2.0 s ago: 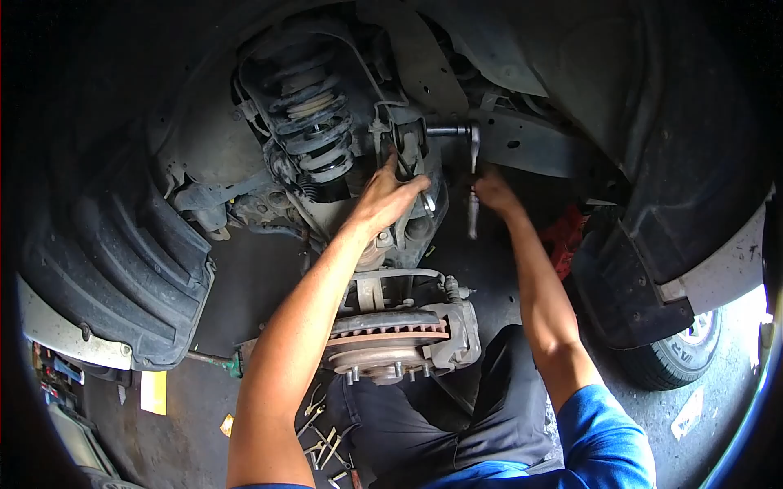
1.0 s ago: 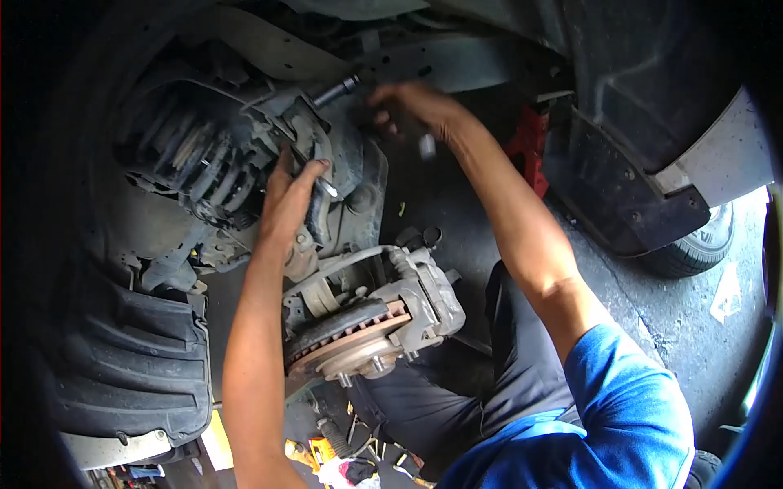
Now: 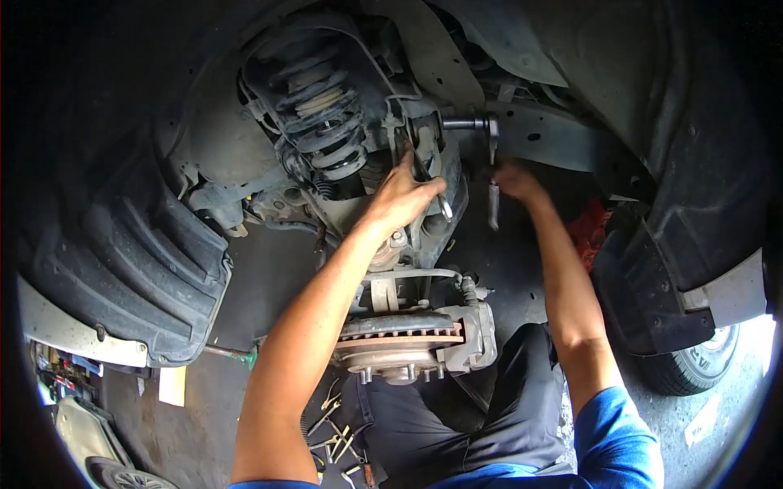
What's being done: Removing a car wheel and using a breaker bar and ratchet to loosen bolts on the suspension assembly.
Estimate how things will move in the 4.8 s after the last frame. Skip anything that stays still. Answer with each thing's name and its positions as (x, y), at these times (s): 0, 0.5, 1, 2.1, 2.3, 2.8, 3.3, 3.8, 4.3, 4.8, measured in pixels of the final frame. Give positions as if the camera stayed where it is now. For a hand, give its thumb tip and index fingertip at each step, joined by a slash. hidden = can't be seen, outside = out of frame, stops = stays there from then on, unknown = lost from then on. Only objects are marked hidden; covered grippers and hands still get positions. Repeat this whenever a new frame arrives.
chrome ratchet with socket: (493, 152) (490, 141) (464, 148) (494, 134) (491, 162) (467, 158) stops
silver combination wrench: (438, 197) (439, 193) (416, 200) (449, 195) (442, 201) (405, 193) (413, 202) (404, 197) (413, 199) (402, 190)
left hand: (432, 186)/(395, 151) (442, 181)/(405, 155) (419, 189)/(381, 155) (440, 182)/(414, 157) (411, 194)/(383, 181) (415, 186)/(380, 158) (418, 187)/(381, 157) (410, 183)/(380, 160) (419, 184)/(385, 160) (410, 179)/(382, 156)
right hand: (473, 160)/(471, 153) (480, 166)/(482, 155) (459, 161)/(466, 154) (527, 195)/(522, 202) (468, 197)/(463, 200) (472, 198)/(475, 207) (462, 191)/(469, 178) (461, 191)/(466, 206) (467, 185)/(466, 193) (472, 178)/(469, 202)

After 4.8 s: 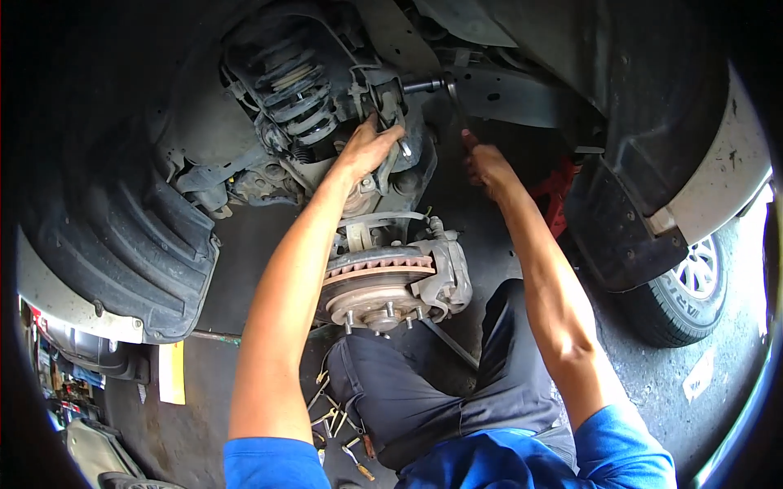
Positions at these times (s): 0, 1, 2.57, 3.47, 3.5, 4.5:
silver combination wrench: (400, 142) (424, 142) (405, 138) (418, 153) stops
left hand: (406, 129)/(381, 114) (425, 129)/(394, 112) (409, 129)/(377, 114) (414, 136)/(382, 119) stops
right hand: (466, 134)/(465, 157) (477, 132)/(474, 151) (461, 139)/(467, 166) (466, 135)/(461, 152) (468, 134)/(462, 152) (461, 146)/(463, 136)

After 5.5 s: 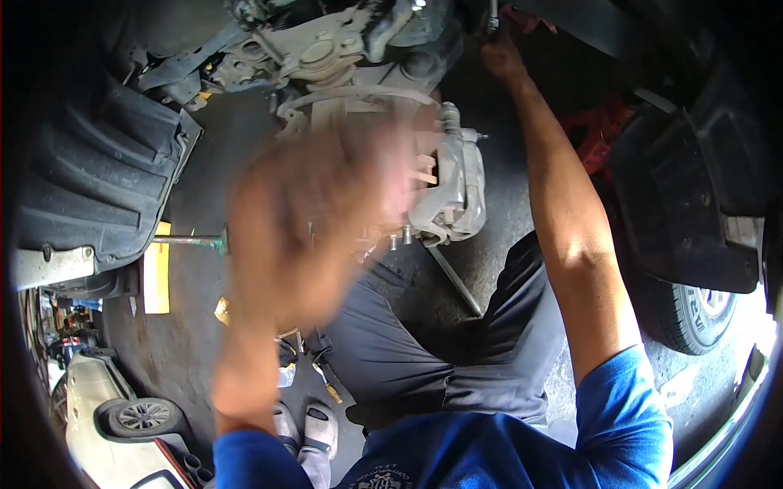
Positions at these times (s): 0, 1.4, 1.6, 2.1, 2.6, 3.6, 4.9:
chrome ratchet with socket: (493, 17) outside outside outside outside outside outside
grey metal pipe: (454, 279) (491, 117) (498, 108) (486, 94) (493, 85) (492, 65) (494, 78)
left hand: (427, 181)/(420, 132) (497, 132)/(484, 122) (496, 123)/(481, 114) (496, 106)/(483, 98) (503, 103)/(490, 91) (434, 24)/outside (441, 30)/outside
right hand: (487, 31)/(488, 19) (483, 18)/(486, 34) (488, 13)/(490, 34) (491, 14)/(490, 25) (513, 124)/(506, 117) (473, 98)/(480, 93) (472, 113)/(480, 126)

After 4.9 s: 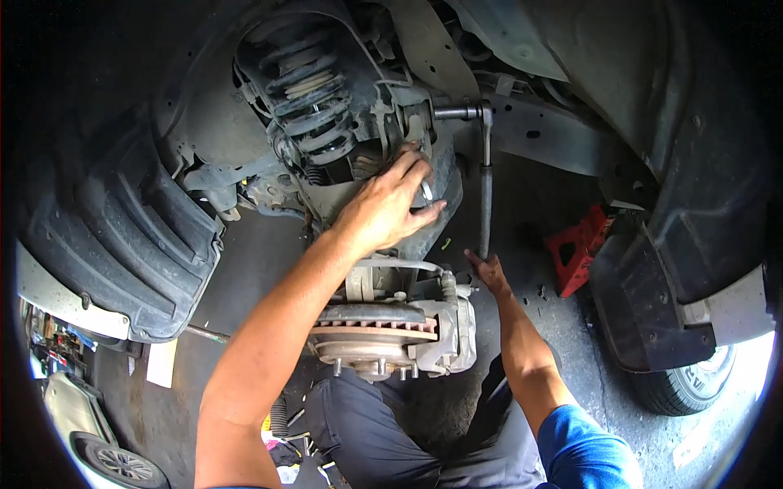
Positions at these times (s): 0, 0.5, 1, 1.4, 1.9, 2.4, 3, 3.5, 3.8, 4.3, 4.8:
chrome ratchet with socket: (487, 139) (474, 144) (481, 149) (495, 143) (485, 131) (482, 135) (485, 142) (489, 136) (568, 129) (490, 147) (474, 136)
silver combination wrench: (425, 188) (410, 193) (415, 189) (423, 181) (423, 181) (423, 181) (425, 191) (430, 194) (521, 174) (419, 182) (419, 182)
grey metal pipe: (486, 218) (477, 225) (491, 244) (500, 242) (487, 194) (481, 213) (487, 218) (489, 216) (565, 225) (492, 237) (477, 204)
left hand: (441, 207)/(423, 176) (444, 201)/(422, 163) (445, 202)/(423, 165) (473, 121)/(490, 104) (449, 114)/(491, 105) (459, 119)/(491, 101) (458, 202)/(448, 177) (432, 191)/(437, 164) (468, 183)/(473, 144) (478, 129)/(489, 102) (480, 120)/(504, 97)
right hand: (467, 253)/(474, 264) (472, 269)/(474, 279) (485, 299)/(488, 314) (487, 300)/(495, 300) (480, 221)/(489, 218) (473, 251)/(490, 249) (470, 255)/(478, 271) (474, 262)/(475, 272) (507, 282)/(507, 286) (483, 297)/(484, 307) (491, 249)/(496, 247)

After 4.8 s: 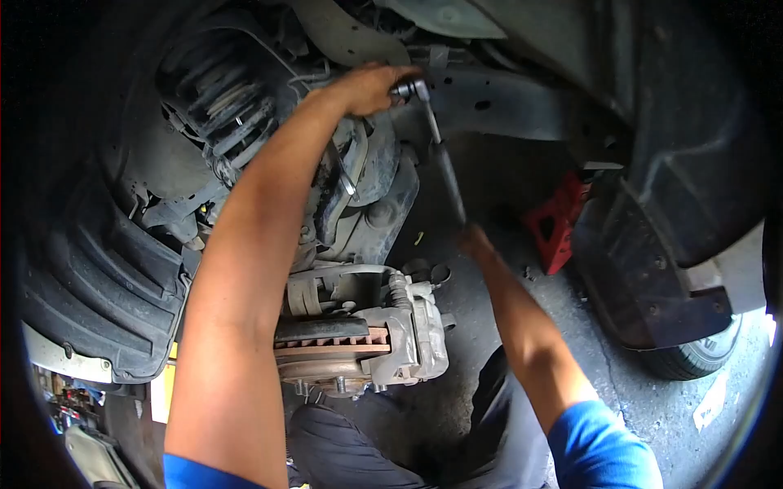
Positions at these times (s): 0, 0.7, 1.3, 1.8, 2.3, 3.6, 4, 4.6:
chrome ratchet with socket: (431, 116) (434, 111) (448, 116) (441, 118) (455, 118) (414, 120) (417, 125) (447, 113)
silver combination wrench: (341, 174) (341, 174) (366, 164) (354, 189) (373, 189) hidden hidden (357, 176)
grey metal pipe: (451, 188) (452, 197) (462, 197) (456, 197) (465, 196) (441, 217) (435, 208) (461, 189)
left hand: (425, 95)/(449, 65) (420, 86)/(420, 53) (372, 169)/(360, 154) (379, 218)/(364, 176) (371, 206)/(360, 173) (383, 108)/(390, 73) (380, 111)/(399, 80) (412, 98)/(437, 72)
right hand: (473, 235)/(479, 231) (444, 237)/(454, 244) (449, 241)/(457, 251) (443, 234)/(451, 249) (450, 239)/(457, 250) (449, 272)/(457, 272) (434, 258)/(429, 262) (449, 219)/(454, 224)

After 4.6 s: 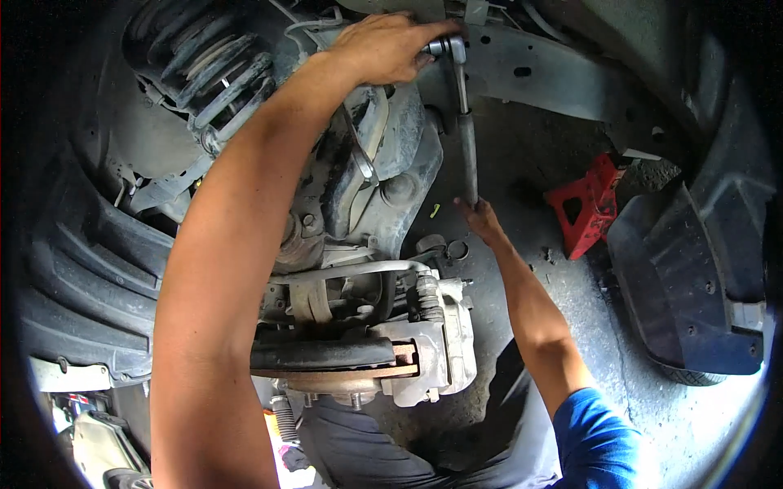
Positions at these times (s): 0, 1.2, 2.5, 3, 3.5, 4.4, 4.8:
chrome ratchet with socket: (460, 81) (460, 82) (452, 87) (440, 83) (467, 81) (455, 89) (457, 90)
silver combination wrench: (357, 152) (382, 152) hidden (366, 154) (372, 158) (383, 165) (391, 160)
grey metal pipe: (470, 164) (470, 161) (461, 168) (450, 162) (473, 156) (463, 164) (463, 169)
left hand: (424, 61)/(455, 33) (399, 173)/(359, 142) (363, 211)/(370, 157) (358, 203)/(355, 146) (367, 201)/(368, 146) (360, 206)/(360, 146) (369, 200)/(370, 138)
right hand: (457, 197)/(462, 202) (457, 202)/(456, 202) (446, 202)/(451, 209) (442, 202)/(441, 204) (445, 196)/(444, 193) (467, 205)/(457, 196) (462, 198)/(462, 203)

